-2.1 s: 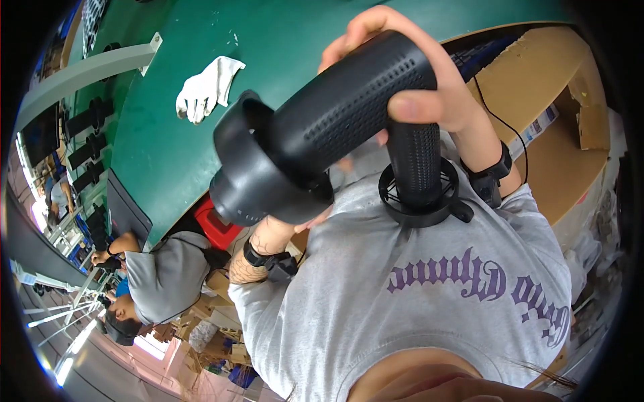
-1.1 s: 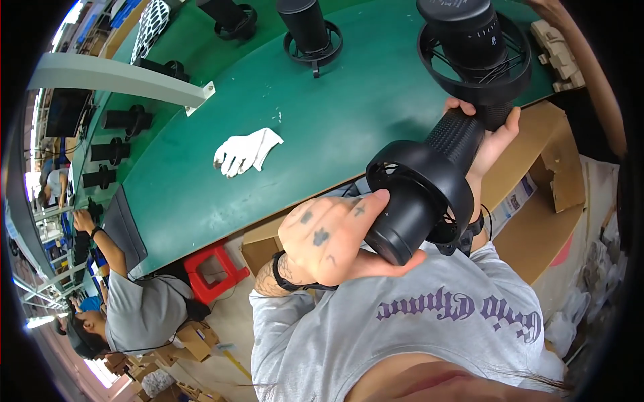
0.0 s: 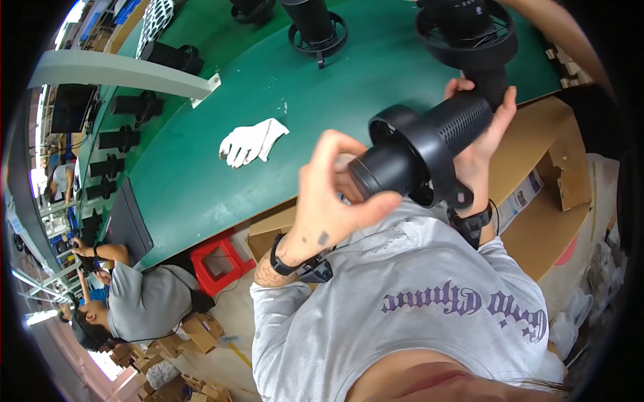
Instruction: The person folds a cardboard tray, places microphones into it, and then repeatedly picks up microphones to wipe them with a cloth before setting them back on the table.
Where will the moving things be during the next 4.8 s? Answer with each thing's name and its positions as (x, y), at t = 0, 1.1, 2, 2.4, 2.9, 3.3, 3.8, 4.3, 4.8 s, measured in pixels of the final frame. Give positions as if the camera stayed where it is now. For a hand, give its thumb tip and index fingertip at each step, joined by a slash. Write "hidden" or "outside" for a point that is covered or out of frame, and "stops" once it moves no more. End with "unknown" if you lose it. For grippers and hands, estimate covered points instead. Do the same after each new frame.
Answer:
black microphone with shock mount: (470, 38) (434, 55) (472, 33) (486, 26) stops
black microphone with shock mount: (428, 146) (440, 169) (334, 144) (210, 219) (210, 196) (250, 147) (286, 134) (293, 135) (290, 143)
white cloth glove: (252, 142) (252, 142) (252, 142) (252, 142) (291, 153) (339, 177) (339, 195) (339, 198) (392, 206)
left hand: (399, 192)/(369, 158) (433, 233)/(442, 233) (354, 223)/(358, 187) (244, 255)/(257, 214) (233, 230)/(258, 204) (289, 207)/(293, 174) (325, 205)/(318, 170) (329, 210)/(323, 165) (319, 229)/(328, 176)
right hand: (513, 89)/(469, 68) (483, 70)/(444, 52) unknown

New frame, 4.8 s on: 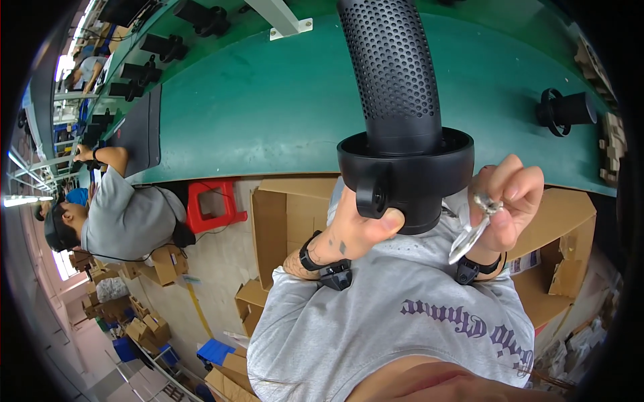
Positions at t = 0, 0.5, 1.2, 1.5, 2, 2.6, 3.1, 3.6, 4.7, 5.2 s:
black microphone with shock mount: (401, 121) (383, 120) (381, 122) (387, 120) (378, 110) (362, 115) (324, 128) (486, 41) (525, 75) (525, 75)
white cloth glove: (475, 223) (464, 205) (421, 229) (426, 219) (410, 204) (408, 200) (375, 138) (378, 145) stops
left hand: (403, 216)/(412, 168) (394, 211)/(402, 171) (397, 208)/(396, 161) (403, 210)/(402, 164) (399, 191)/(393, 157) (381, 179)/(381, 153) (346, 193)/(350, 159) (472, 88)/(469, 78) (295, 46)/(295, 40) (290, 59)/(286, 54)
right hand: (501, 216)/(508, 193) (498, 188)/(500, 172) (421, 238)/(428, 219) (422, 189)/(440, 181) (408, 174)/(438, 165) (404, 168)/(431, 159) (372, 102)/(370, 96) (522, 387)/(538, 378) unknown

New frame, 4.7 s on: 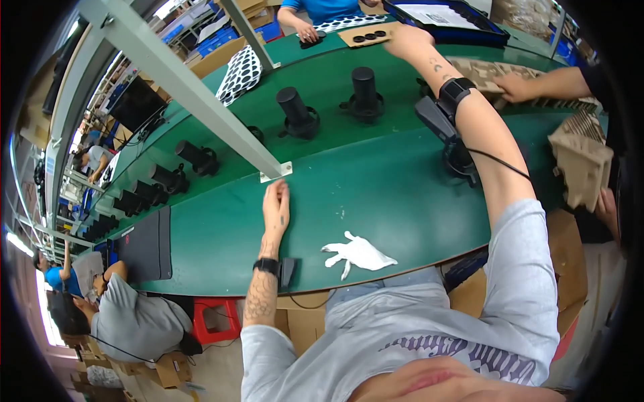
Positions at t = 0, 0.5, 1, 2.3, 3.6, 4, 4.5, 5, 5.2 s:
black microphone with shock mount: (364, 95) (364, 95) (366, 119) (401, 284) (400, 305) (447, 207) (462, 207) (475, 209) (483, 207)
black microphone with shock mount: hidden (431, 94) (389, 163) (431, 350) hidden (433, 295) (425, 291) (426, 290) (432, 291)
left hand: (289, 184)/(288, 178) (285, 195)/(281, 190) (274, 193)/(277, 191) (388, 323)/(406, 330) (362, 356)/(372, 360) (380, 338)/(362, 303) (404, 350)/(377, 321) (403, 351)/(391, 340) (406, 353)/(407, 347)
right hand: (388, 43)/(395, 37) (416, 76)/(391, 46) (387, 130)/(380, 101) (445, 247)/(403, 218) (429, 257)/(386, 234) (470, 223)/(445, 212) (487, 229)/(454, 221) (490, 233)/(458, 213) (488, 235)/(457, 213)

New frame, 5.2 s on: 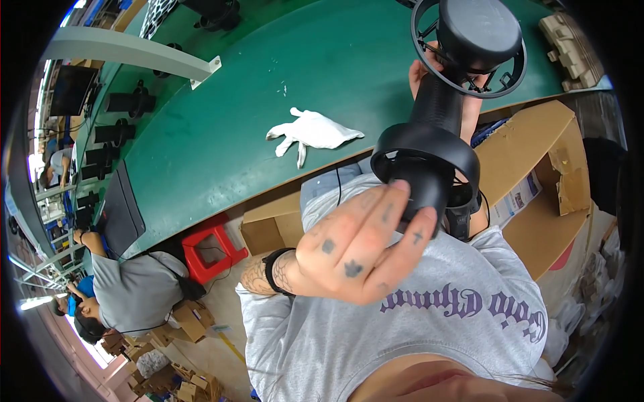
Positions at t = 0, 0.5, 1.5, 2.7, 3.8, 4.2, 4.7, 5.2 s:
black microphone with shock mount: (471, 42) (470, 46) (447, 40) (478, 46) (516, 151) (535, 170) (526, 175) (492, 8)
black microphone with shock mount: (430, 151) (434, 159) (411, 139) (428, 148) (428, 183) (468, 149) (458, 152) (532, 73)
left hand: (418, 220)/(418, 204) (438, 249)/(455, 239) (382, 200)/(395, 191) (415, 224)/(387, 198) (408, 209)/(411, 231) (382, 189)/(397, 173) (407, 216)/(418, 204) (527, 351)/(544, 350)
right hand: (486, 71)/(441, 47) (483, 75)/(445, 54) (492, 66)/(454, 46) (508, 62)/(481, 45) (547, 123)/(524, 53) (596, 167)/(592, 79) (591, 173)/(595, 98) (502, 0)/outside

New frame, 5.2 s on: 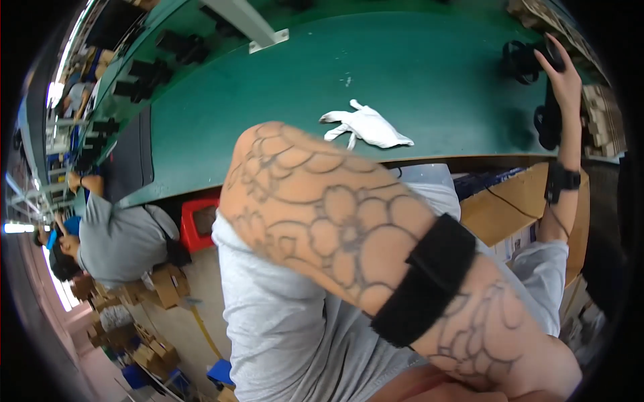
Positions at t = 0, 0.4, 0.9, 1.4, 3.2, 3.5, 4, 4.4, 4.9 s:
black microphone with shock mount: (550, 121) (543, 105) stops
black microphone with shock mount: outside outside outside outside (420, 159) (418, 167) (420, 110) (431, 105) (454, 55)
black microphone with shock mount: outside outside outside (431, 7) (457, 223) (455, 227) (436, 199) (433, 198) (428, 160)
left hand: (538, 318)/(550, 320) (527, 339)/(549, 331) (257, 102)/(245, 91) (262, 103)/(252, 92) (388, 229)/(422, 244) (391, 256)/(403, 251) (355, 218)/(351, 211) (393, 244)/(383, 182) (387, 212)/(370, 153)
right hand: (539, 55)/(547, 37) (566, 71)/(574, 65) outside outside (472, 122)/(428, 88) (472, 128)/(423, 87) (488, 108)/(473, 74) (510, 121)/(502, 84) (510, 119)/(510, 89)

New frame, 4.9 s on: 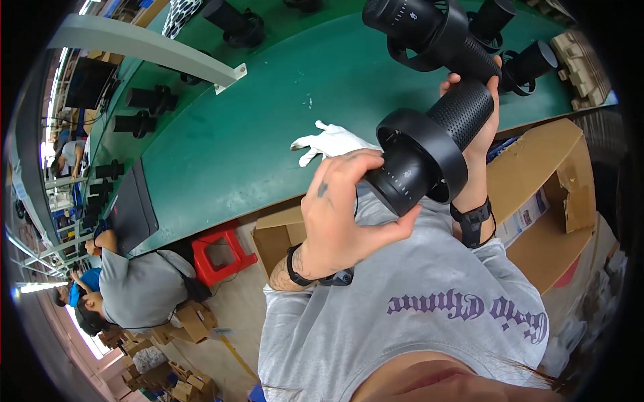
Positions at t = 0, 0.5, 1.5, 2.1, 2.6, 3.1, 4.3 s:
white cloth glove: (332, 142) (332, 142) (332, 142) (332, 142) (332, 142) (331, 153) (338, 179)
black microphone with shock mount: (433, 35) (424, 36) (433, 38) (427, 22) outside stops
black microphone with shock mount: (431, 144) (439, 158) (431, 163) (293, 114) (200, 157) (212, 145) (299, 126)
left hand: (402, 203)/(375, 152) (407, 218)/(422, 210) (415, 234)/(378, 183) (336, 165)/(256, 149) (246, 182)/(207, 179) (247, 180)/(223, 165) (349, 170)/(275, 147)
right hand: (500, 86)/(494, 57) (490, 81)/(479, 55) (505, 64)/(478, 33) (433, 6)/outside (376, 43)/(368, 29) (336, 111)/(330, 119) (334, 131)/(320, 143)

